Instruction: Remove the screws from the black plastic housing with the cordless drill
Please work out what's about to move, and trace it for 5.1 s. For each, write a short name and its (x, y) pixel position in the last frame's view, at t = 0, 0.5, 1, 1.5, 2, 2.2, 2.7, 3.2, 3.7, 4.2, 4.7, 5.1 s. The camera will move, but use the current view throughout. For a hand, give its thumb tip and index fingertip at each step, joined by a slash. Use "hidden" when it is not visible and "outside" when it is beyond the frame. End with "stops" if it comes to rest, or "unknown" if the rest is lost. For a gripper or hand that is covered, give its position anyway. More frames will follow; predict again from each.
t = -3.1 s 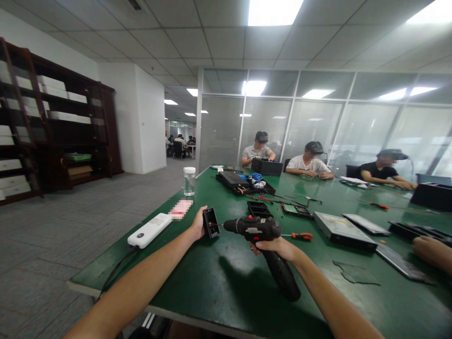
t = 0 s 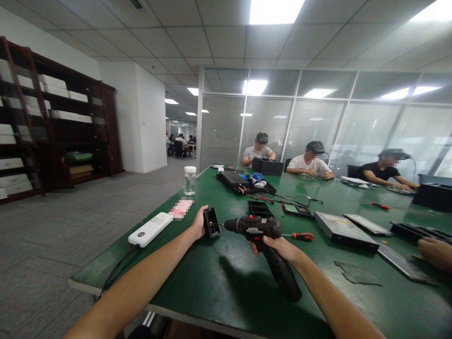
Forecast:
right hand: (264, 241)/(255, 243) (260, 252)/(250, 243) (260, 249)/(253, 244) (260, 250)/(253, 245) (260, 246)/(254, 245) (260, 246)/(254, 245) (261, 246)/(255, 246) (261, 245)/(254, 246) (261, 245)/(254, 245) (261, 245)/(254, 245) (261, 246)/(255, 247) (262, 250)/(254, 246)

